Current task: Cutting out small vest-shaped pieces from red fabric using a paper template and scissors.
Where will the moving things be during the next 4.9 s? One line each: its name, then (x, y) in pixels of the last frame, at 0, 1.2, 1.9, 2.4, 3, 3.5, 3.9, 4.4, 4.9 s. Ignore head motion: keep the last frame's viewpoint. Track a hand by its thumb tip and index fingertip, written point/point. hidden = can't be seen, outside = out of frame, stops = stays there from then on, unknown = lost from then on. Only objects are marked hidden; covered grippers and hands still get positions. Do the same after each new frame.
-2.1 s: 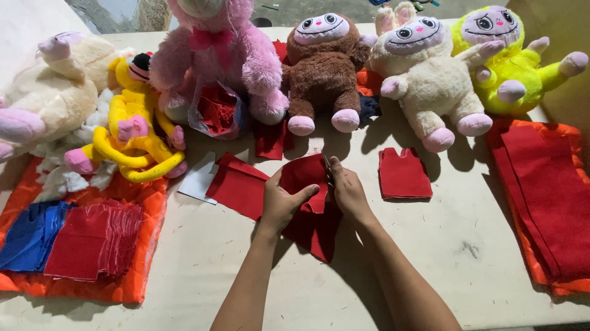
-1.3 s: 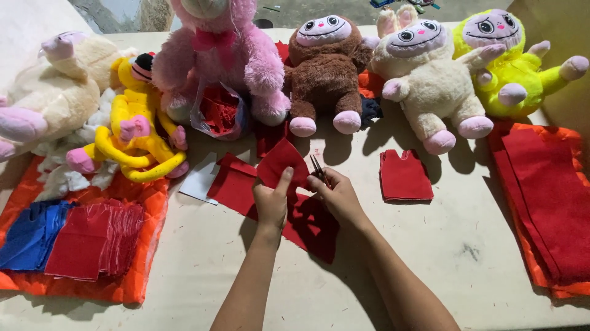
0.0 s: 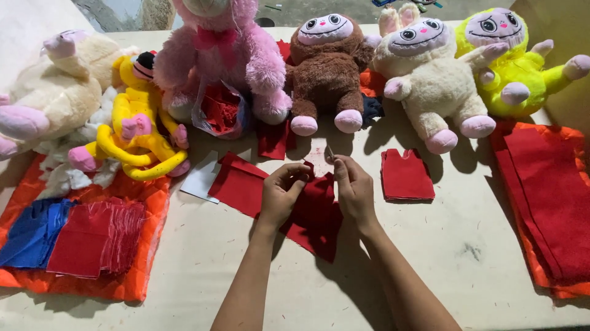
small red vest-shaped fabric piece: (313, 187) (310, 203) (310, 205) (309, 205) (309, 193) (301, 183) (292, 177) (299, 181) (294, 178)
thread snips: (332, 159) (321, 175) (322, 173) (324, 172) (340, 166) (335, 169) (325, 170) (329, 167) (340, 163)
left hand: (307, 177)/(308, 169) (311, 184)/(314, 176) (309, 183)/(311, 176) (310, 183)/(312, 177) (309, 178)/(303, 159) (311, 176)/(304, 167) (294, 164)/(291, 161) (316, 185)/(308, 178) (306, 177)/(299, 170)
right hand: (338, 159)/(328, 157) (324, 169)/(322, 189) (327, 169)/(324, 189) (327, 166)/(324, 186) (319, 176)/(325, 169) (342, 155)/(321, 166) (315, 178)/(317, 177) (318, 178)/(318, 175) (327, 170)/(328, 171)

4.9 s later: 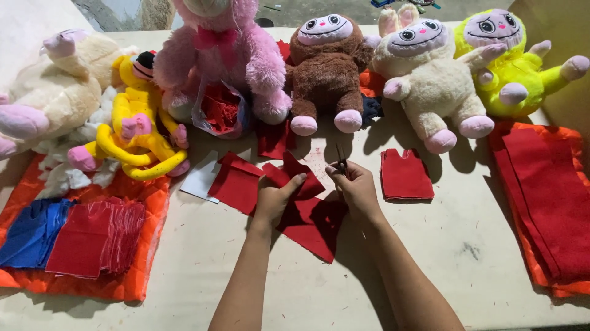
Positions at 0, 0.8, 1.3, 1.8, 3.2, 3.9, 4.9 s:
small red vest-shaped fabric piece: (294, 177) (263, 170) (287, 173) (295, 164) (280, 157) (273, 163) (279, 166)
thread snips: (340, 163) (362, 154) (326, 167) (330, 165) (318, 171) (313, 169) (311, 178)
left hand: (306, 177)/(299, 170) (273, 167)/(265, 172) (288, 165)/(283, 184) (310, 175)/(265, 138) (298, 168)/(259, 139) (288, 177)/(296, 175) (301, 174)/(293, 170)
right hand: (326, 170)/(328, 170) (349, 155)/(348, 161) (314, 173)/(317, 168) (315, 170)/(316, 174) (320, 169)/(319, 188) (321, 169)/(310, 176) (313, 177)/(303, 184)

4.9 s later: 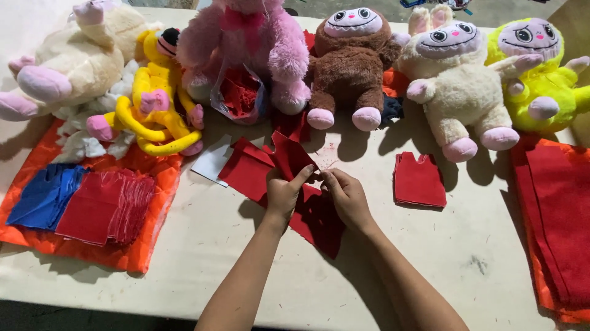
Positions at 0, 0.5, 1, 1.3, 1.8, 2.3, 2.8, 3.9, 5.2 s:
small red vest-shaped fabric piece: (291, 156) (288, 155) (294, 157) (295, 157) (294, 157) (293, 157) (302, 160) (317, 164) (311, 177)
thread snips: (323, 172) (322, 171) (326, 170) (326, 171) (326, 170) (326, 170) (334, 163) (361, 166) (348, 166)
left hand: (313, 167)/(306, 162) (310, 166)/(303, 165) (315, 169)/(309, 164) (317, 171)/(310, 164) (318, 171)/(309, 165) (317, 168)/(309, 166) (320, 172)/(313, 176) (310, 158)/(313, 156) (314, 164)/(311, 173)
right hand: (325, 172)/(314, 177) (327, 172)/(316, 179) (331, 169)/(319, 177) (331, 170)/(320, 179) (333, 170)/(322, 179) (332, 170)/(322, 177) (328, 174)/(328, 166) (352, 164)/(351, 155) (336, 169)/(333, 169)

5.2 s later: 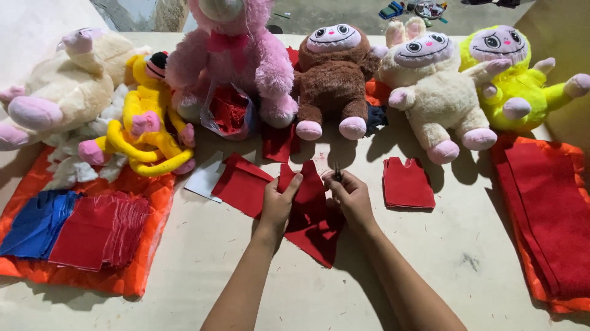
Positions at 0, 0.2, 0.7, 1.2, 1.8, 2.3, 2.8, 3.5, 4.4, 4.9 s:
small red vest-shaped fabric piece: (302, 188) (302, 185) (329, 170) (292, 177) (306, 179) (311, 181) (310, 182) (316, 182) (407, 182) (408, 185)
thread snips: (337, 175) (334, 177) (354, 171) (345, 177) (341, 175) (346, 174) (342, 177) (344, 175) (432, 174) (430, 177)
left hand: (304, 175)/(302, 183) (293, 166)/(299, 176) (299, 172)/(286, 153) (292, 181)/(292, 175) (301, 175)/(302, 173) (301, 174)/(305, 175) (302, 174)/(306, 176) (300, 173)/(305, 174) (306, 179)/(313, 179) (308, 180)/(313, 180)
right hand: (326, 178)/(324, 178) (324, 182)/(323, 179) (343, 175)/(343, 173) (336, 175)/(328, 173) (326, 179)/(326, 175) (332, 177)/(332, 174) (329, 177)/(329, 176) (332, 174)/(333, 173) (422, 177)/(421, 173) (422, 177)/(424, 173)

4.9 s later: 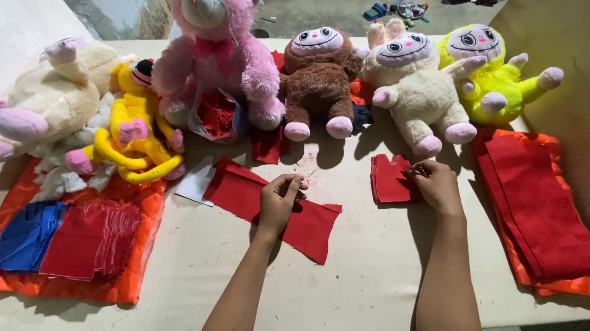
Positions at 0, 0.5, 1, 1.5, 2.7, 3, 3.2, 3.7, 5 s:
thread snips: (416, 171) (341, 197) (335, 193) (364, 154) (347, 174) (342, 179) (335, 174) (343, 176) (332, 213)
long red fabric sheet with cut-out corner: (274, 210) (276, 211) (283, 206) (289, 214) (294, 238) (289, 238) (294, 197) (299, 244) (302, 257)
left hand: (297, 178)/(303, 179) (235, 171)/(241, 160) (305, 204)/(303, 199) (296, 198)/(291, 192) (301, 226)/(296, 212) (284, 217)/(282, 212) (290, 220)/(283, 214) (296, 213)/(297, 212) (274, 208)/(258, 202)
right hand: (408, 172)/(410, 167) (339, 203)/(335, 194) (334, 201)/(329, 195) (348, 166)/(352, 157) (329, 185)/(330, 185) (334, 184)/(329, 173) (326, 180)/(322, 176) (351, 159)/(323, 171) (330, 231)/(332, 221)

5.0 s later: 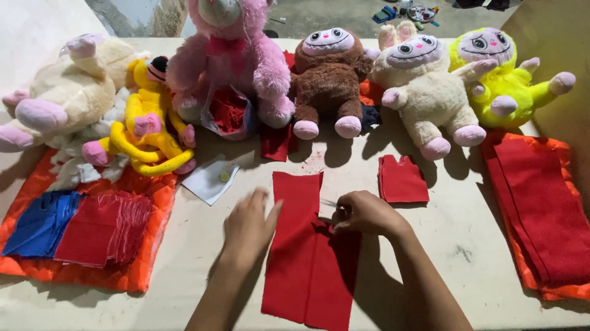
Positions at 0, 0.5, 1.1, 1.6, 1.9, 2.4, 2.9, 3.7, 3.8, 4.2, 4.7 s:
thread snips: (339, 211) (336, 204) (338, 166) (351, 174) stops
long red fabric sheet with cut-out corner: (309, 253) (313, 239) (312, 233) (307, 237) stops
white paper vest template: (210, 180) (210, 180) (210, 180) (210, 180) (216, 184) (224, 190) (233, 197) (282, 203) (281, 202) (289, 198) (288, 190)
small yellow tailor's chalk: (224, 177) (224, 177) (224, 177) (224, 177) hidden hidden hidden (286, 185) (292, 181) (318, 164) (318, 164)
left hand: (282, 204)/(267, 198) (274, 180)/(272, 176) (306, 190)/(295, 171) (307, 221)/(296, 169) (234, 174)/(222, 158) (235, 183)/(202, 173) (243, 184)/(225, 178) (256, 172)/(255, 172) (271, 177)/(268, 175) (304, 211)/(299, 196) (301, 203)/(298, 185)
right hand: (337, 229)/(339, 219) (341, 221)/(328, 209) (342, 178)/(350, 156) (302, 204)/(299, 189) (304, 199)/(300, 188) (306, 199)/(302, 188) (307, 198)/(303, 188) (287, 192)/(286, 184) (286, 189)/(285, 184) (315, 166)/(317, 163) (319, 166)/(317, 163)

